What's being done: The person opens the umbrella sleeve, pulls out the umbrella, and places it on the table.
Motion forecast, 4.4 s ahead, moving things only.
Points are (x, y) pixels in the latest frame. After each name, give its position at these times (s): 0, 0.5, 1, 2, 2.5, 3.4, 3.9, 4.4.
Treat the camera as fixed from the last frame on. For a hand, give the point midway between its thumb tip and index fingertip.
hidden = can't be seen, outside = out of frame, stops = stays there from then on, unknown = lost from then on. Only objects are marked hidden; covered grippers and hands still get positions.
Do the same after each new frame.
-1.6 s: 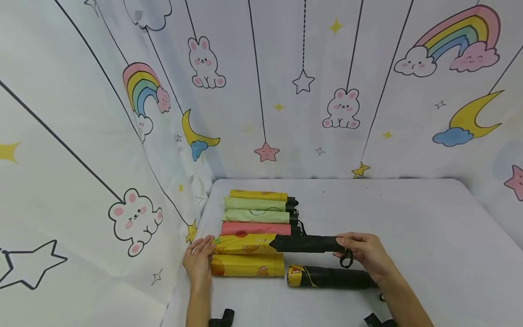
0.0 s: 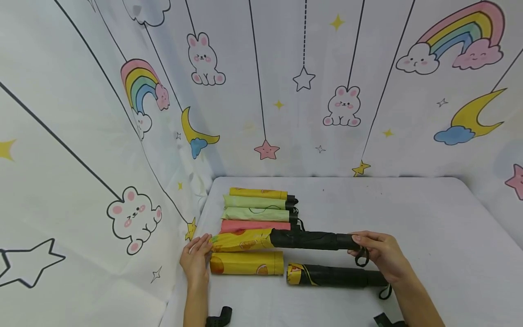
yellow patterned umbrella sleeve: (242, 240) (242, 239) (243, 242) (244, 244) (244, 245) (246, 246) (246, 246) (250, 247)
black folded umbrella with yellow tip: (312, 240) (318, 238) (324, 237) (335, 247) (335, 255) (336, 257) (336, 258) (327, 256)
right hand: (353, 239) (360, 238) (369, 237) (378, 248) (378, 254) (371, 254) (373, 253) (365, 242)

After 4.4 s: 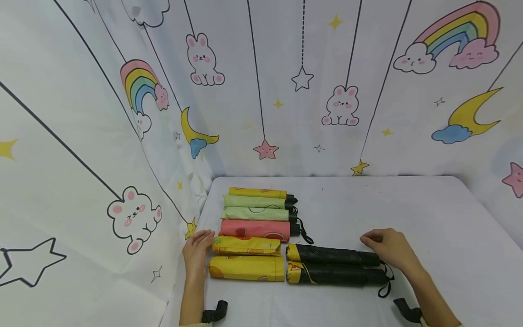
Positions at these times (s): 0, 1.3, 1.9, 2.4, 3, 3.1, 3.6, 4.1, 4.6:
black folded umbrella with pink tip: (295, 230) (295, 230) (295, 230) (295, 230) (292, 228) (292, 228) (292, 230) (290, 222) (288, 222)
left hand: (209, 234) (219, 226) (221, 229) stops
right hand: (364, 241) (319, 224) (302, 226) (295, 229) (298, 234) (298, 232) (298, 233) (292, 223) (288, 219)

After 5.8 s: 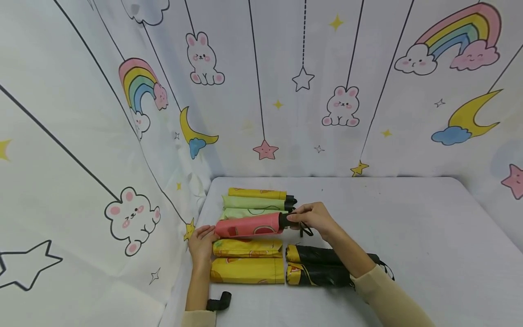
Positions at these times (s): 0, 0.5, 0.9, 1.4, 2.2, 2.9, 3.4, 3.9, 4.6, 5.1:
black folded umbrella with pink tip: (287, 221) (288, 220) (288, 220) (291, 220) (294, 220) (295, 221) (297, 221) (299, 223) (302, 224) (305, 223)
right hand: (292, 218) (294, 217) (296, 216) (303, 217) (310, 217) (316, 218) (322, 218) (326, 219) (333, 220) (339, 220)

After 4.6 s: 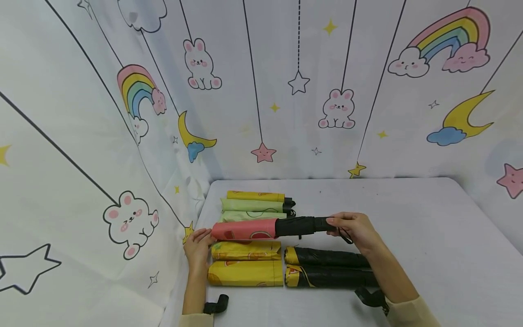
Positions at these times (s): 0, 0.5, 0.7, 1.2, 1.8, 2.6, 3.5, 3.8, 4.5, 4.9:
black folded umbrella with pink tip: (300, 225) (302, 224) (304, 224) (308, 225) (320, 230) (328, 234) (329, 240) stops
right hand: (330, 221) (336, 221) (338, 221) (345, 222) (357, 227) (368, 231) (369, 240) (367, 244) (369, 237) (362, 230)

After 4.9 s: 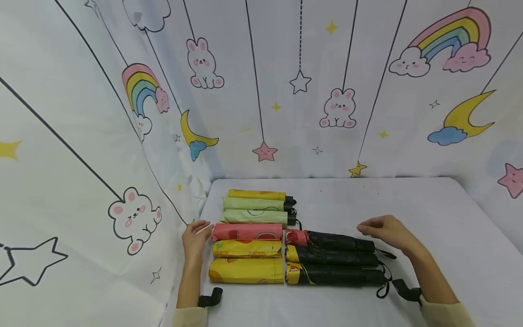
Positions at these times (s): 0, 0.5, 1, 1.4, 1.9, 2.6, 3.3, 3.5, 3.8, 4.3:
left hand: (208, 225) (210, 219) (214, 210) (219, 205) (218, 207) (219, 212) stops
right hand: (362, 229) (345, 218) (324, 209) (308, 207) (297, 211) (295, 215) (295, 214) (295, 213) (293, 214) (287, 210)

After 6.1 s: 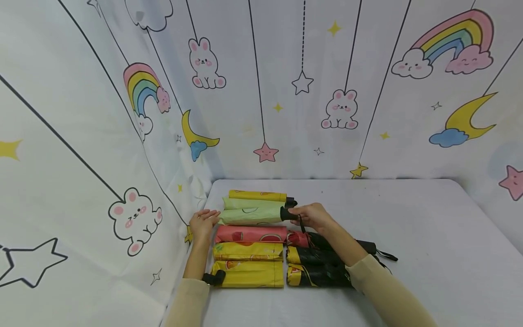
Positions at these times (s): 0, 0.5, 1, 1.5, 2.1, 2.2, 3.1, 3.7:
black folded umbrella with wrist strap: (288, 213) (288, 213) (289, 213) (290, 213) (293, 214) (294, 214) (296, 215) (298, 216)
right hand: (291, 212) (296, 210) (299, 211) (303, 210) (307, 212) (309, 212) (316, 214) (319, 214)

